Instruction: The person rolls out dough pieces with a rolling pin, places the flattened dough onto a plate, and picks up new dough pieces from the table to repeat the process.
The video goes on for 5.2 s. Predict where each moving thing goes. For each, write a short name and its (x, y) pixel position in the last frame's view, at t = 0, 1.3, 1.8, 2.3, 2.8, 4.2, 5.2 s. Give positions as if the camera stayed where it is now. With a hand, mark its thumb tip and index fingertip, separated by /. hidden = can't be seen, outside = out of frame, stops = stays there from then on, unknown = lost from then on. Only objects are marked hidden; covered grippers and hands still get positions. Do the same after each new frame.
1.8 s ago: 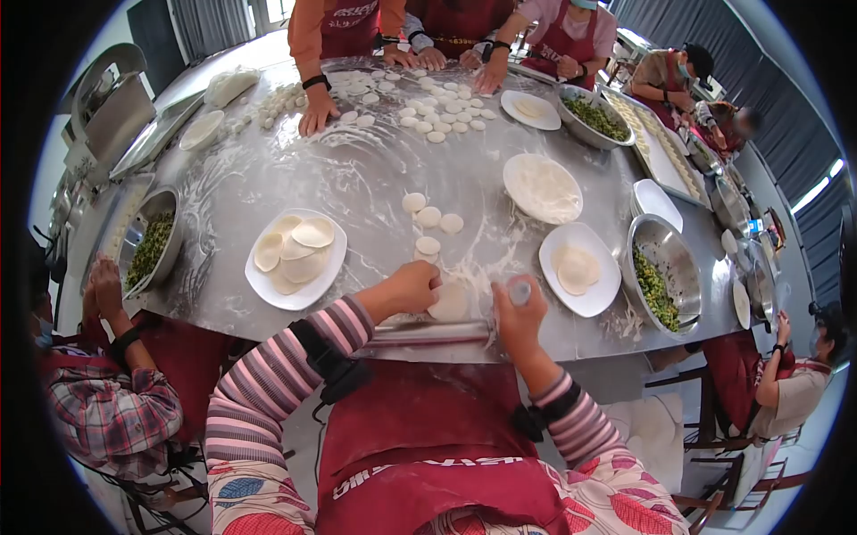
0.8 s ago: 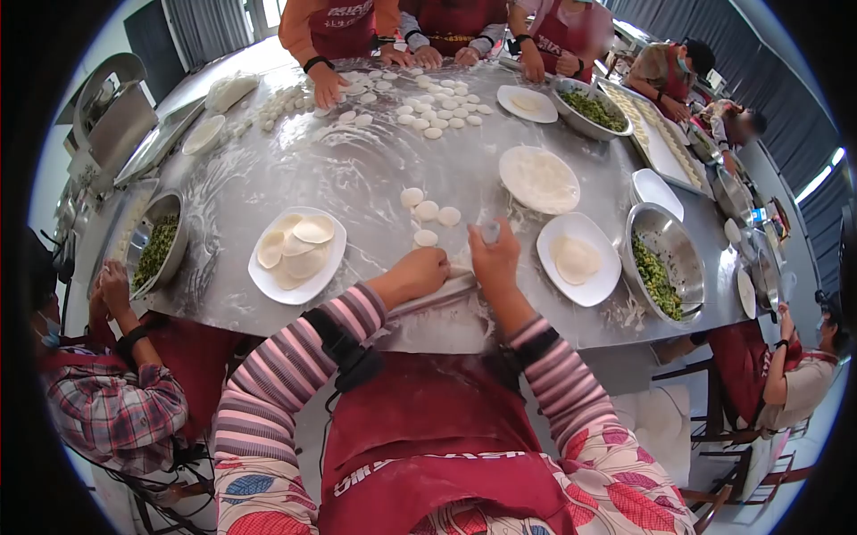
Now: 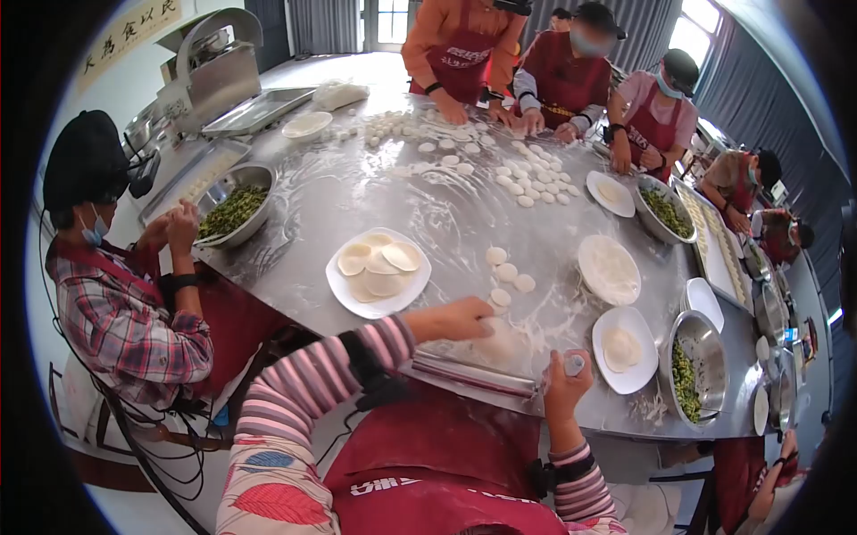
metal rolling pin with upright handle: (475, 376) (497, 372) (496, 357) (493, 374) (487, 380) (494, 353) (494, 359)
flattened dough wrapper: (495, 341) (391, 282) stops
round dough piece: hidden (507, 351) (520, 340) (516, 348) (506, 354) (519, 339) (521, 338)
left hand: (490, 332)/(487, 326) (502, 344)/(501, 339) (514, 341)/(510, 333) (506, 344)/(503, 338) (501, 344)/(498, 341) (512, 335)/(508, 331) (507, 333)/(505, 331)
right hand: (553, 354)/(561, 359) (556, 339)/(566, 346) (550, 318)/(560, 320) (552, 340)/(565, 339) (550, 356)/(561, 357) (552, 308)/(565, 311) (552, 314)/(565, 319)

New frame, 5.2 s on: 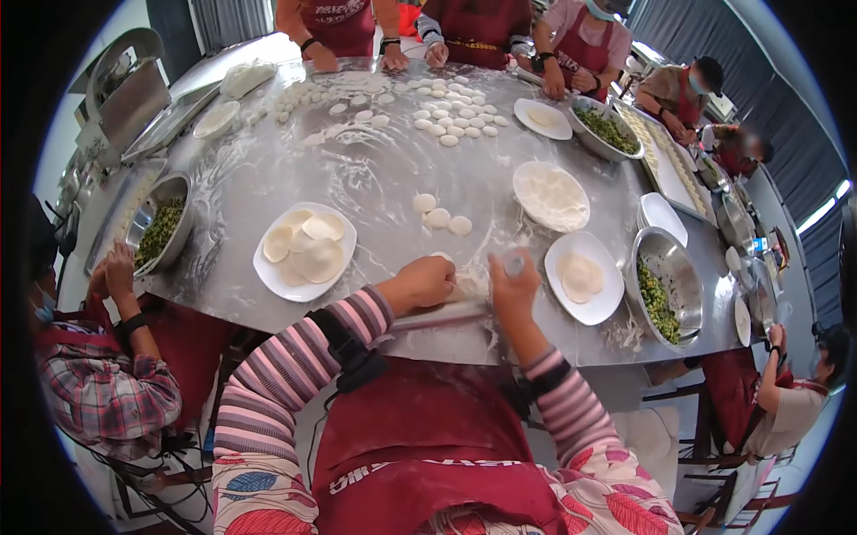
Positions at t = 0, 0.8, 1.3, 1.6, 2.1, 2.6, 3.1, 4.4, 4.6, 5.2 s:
metal rolling pin with upright handle: (439, 317) (414, 335) (442, 343) (445, 306) (440, 301) (433, 334) (439, 310) (438, 302) (431, 335) (437, 311)
round dough piece: (467, 286) (328, 254) (317, 259) stops
round dough piece: (441, 257) (441, 257) (448, 271) (471, 278) (465, 277) (455, 300) (461, 286) (466, 279) (453, 299) (463, 285)
left hand: (450, 284)/(448, 282) (332, 244)/(328, 231) (450, 270)/(443, 262) (470, 268)/(465, 262) (452, 285)/(450, 280) (448, 292)/(443, 291) (450, 291)/(447, 285) (454, 281)/(450, 280) (444, 287)/(437, 287) (452, 283)/(446, 279)
right hand: (492, 256)/(508, 259) (501, 294)/(513, 299) (501, 305)/(514, 309) (491, 249)/(505, 254) (485, 241)/(498, 244) (499, 283)/(510, 282) (486, 246)/(503, 242) (484, 237)/(498, 234) (499, 291)/(514, 288) (487, 244)/(503, 241)

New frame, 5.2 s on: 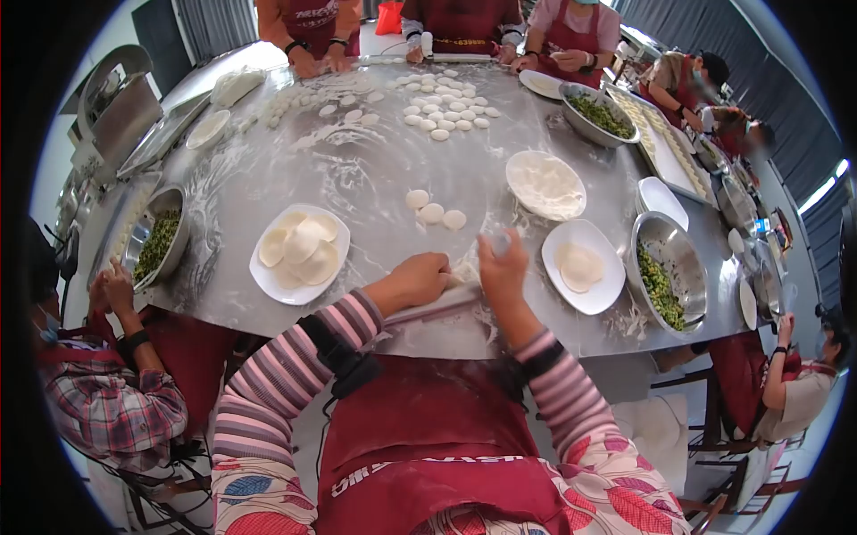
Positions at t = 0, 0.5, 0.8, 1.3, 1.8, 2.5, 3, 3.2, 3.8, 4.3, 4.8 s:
metal rolling pin with upright handle: (433, 308) (430, 298) (424, 332) (422, 332) (440, 336) (440, 311) (431, 330) (435, 316) (435, 302) (440, 314) (437, 335)
round dough piece: (458, 281) (453, 273) (439, 299) (302, 252) stops
round dough piece: (454, 218) (454, 218) (454, 218) (454, 218) (450, 270) (464, 281) (449, 303) (457, 290) (461, 276) (464, 289) (460, 296)
left hand: (448, 279)/(442, 275) (443, 275)/(437, 273) (432, 299)/(427, 291) (378, 211)/(380, 190) (447, 271)/(444, 262) (456, 287)/(449, 283) (439, 288)/(438, 285) (447, 286)/(446, 282) (446, 279)/(443, 275) (449, 284)/(447, 279) (446, 287)/(444, 285)
right hand: (481, 237)/(496, 233) (481, 236)/(497, 233) (498, 290)/(509, 292) (498, 291)/(510, 297) (501, 295)/(514, 299) (485, 249)/(498, 247) (498, 278)/(512, 278) (490, 254)/(505, 253) (479, 235)/(492, 231) (488, 253)/(502, 251) (497, 284)/(512, 284)

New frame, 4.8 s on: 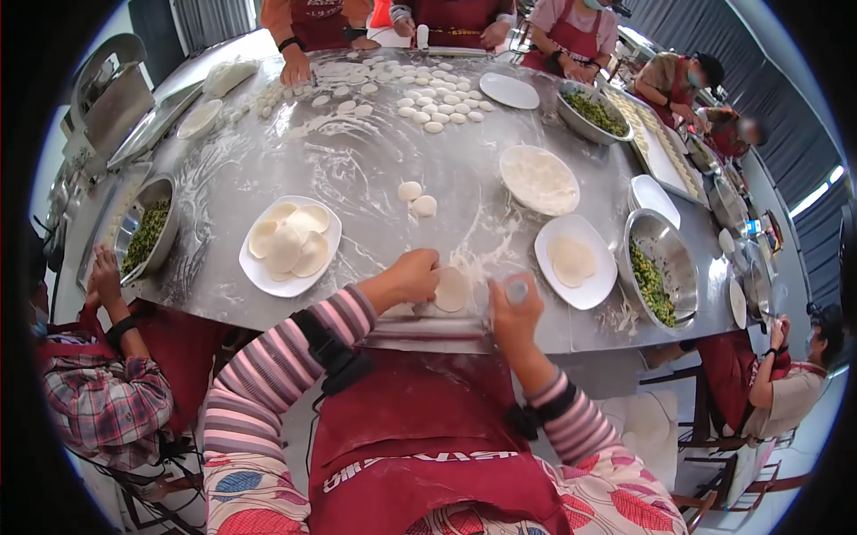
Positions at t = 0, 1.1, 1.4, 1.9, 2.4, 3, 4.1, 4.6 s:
metal rolling pin with upright handle: (428, 328) (426, 298) (425, 324) (411, 326) (426, 324) (430, 302) (419, 314) (423, 299)
round dough piece: (451, 289) (445, 274) (441, 284) (293, 243) stops
round dough piece: (410, 191) (410, 191) (410, 191) (410, 191) (420, 213) (449, 276) (441, 289) (441, 277)
round dough piece: (424, 206) (424, 206) (424, 206) (424, 206) (444, 236) stops
left hand: (437, 279)/(435, 277) (429, 271)/(426, 268) (432, 283)/(421, 273) (326, 193)/(320, 178) (421, 237)/(426, 224) (445, 279)/(441, 277) (422, 286)/(416, 285) (429, 275)/(428, 272)
right hand: (490, 276)/(505, 276) (475, 233)/(493, 228) (489, 275)/(500, 278) (490, 279)/(502, 285) (491, 281)/(503, 286) (479, 241)/(492, 245) (484, 259)/(497, 260) (475, 230)/(490, 230)

